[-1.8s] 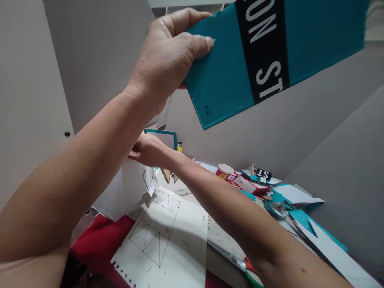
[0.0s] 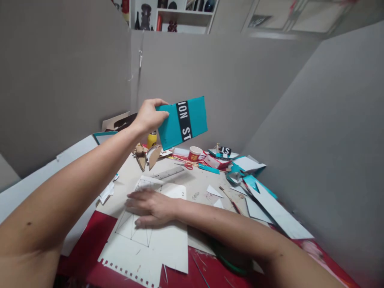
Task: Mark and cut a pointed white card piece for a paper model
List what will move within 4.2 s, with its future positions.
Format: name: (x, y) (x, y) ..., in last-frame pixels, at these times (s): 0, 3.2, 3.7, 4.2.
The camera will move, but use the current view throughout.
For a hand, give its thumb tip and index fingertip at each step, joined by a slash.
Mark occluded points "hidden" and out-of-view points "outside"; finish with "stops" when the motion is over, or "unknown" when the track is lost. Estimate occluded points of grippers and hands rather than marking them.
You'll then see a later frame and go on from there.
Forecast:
teal card panel printed ION ST: (183, 122) (169, 159) hidden hidden
white perforated sheet with line diagram: (149, 234) (151, 210) stops
small teal card scrap: hidden (234, 184) (238, 180) (242, 175)
left hand: (166, 117)/(172, 109) (157, 153)/(155, 153) unknown
right hand: (136, 225)/(125, 204) (226, 188)/(225, 183) unknown

